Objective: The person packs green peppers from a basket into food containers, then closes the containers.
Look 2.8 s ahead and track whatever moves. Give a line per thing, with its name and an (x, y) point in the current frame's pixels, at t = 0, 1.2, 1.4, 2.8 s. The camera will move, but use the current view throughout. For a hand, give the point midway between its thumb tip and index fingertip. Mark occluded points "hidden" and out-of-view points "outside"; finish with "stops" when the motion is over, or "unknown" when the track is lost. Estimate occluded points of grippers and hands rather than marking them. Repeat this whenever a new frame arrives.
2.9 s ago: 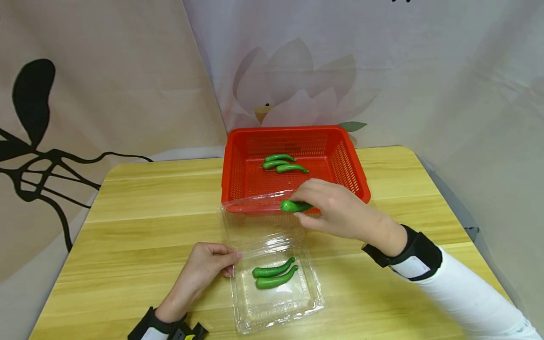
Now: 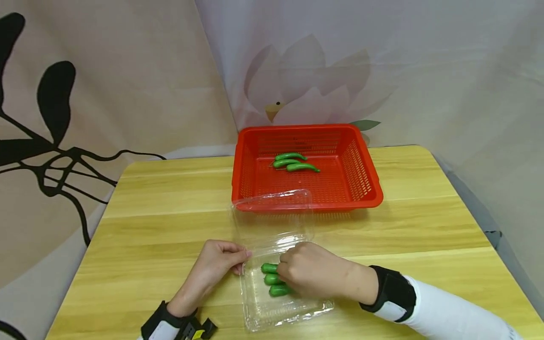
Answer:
right hand: (282, 278) (297, 200) (300, 192) (296, 151)

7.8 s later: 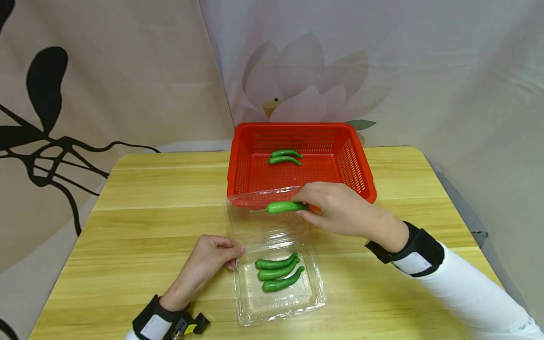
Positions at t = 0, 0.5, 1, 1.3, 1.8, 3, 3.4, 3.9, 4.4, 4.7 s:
green pepper with thin stem: (286, 207) (279, 242) (278, 276) (277, 287) (280, 295) (287, 295) stops
right hand: (292, 212) (286, 244) (288, 276) (289, 288) (292, 293) (287, 265) (283, 227) (287, 178) (283, 153) (280, 147)

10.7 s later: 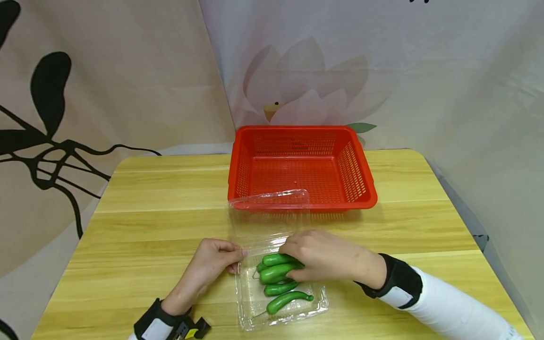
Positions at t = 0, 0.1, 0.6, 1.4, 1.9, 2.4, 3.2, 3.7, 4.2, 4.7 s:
clear plastic clamshell container: (277, 265) (277, 265) (277, 265) (277, 265) (277, 265) (277, 265) (277, 265) (283, 261) (285, 258) (288, 257)
pair of green peppers: (280, 266) (280, 270) (280, 281) (281, 285) (283, 285) (291, 274) stops
left hand: (244, 255) (243, 255) (243, 253) (243, 255) (244, 254) (244, 254) (246, 252) (251, 246) (253, 241) (254, 239)
right hand: (283, 268) (284, 272) (286, 282) (286, 288) (282, 282) (285, 267) (309, 213) (315, 196) (319, 196) (328, 208)

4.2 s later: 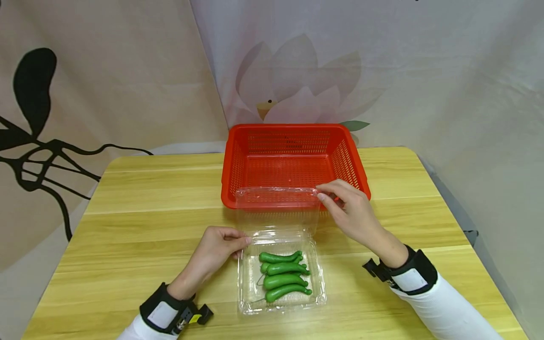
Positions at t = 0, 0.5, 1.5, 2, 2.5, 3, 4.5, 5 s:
left hand: (248, 241) (248, 238) (244, 236) (241, 244) (242, 271) (246, 280) stops
right hand: (313, 195) (322, 206) (328, 263) (324, 282) (324, 288) stops

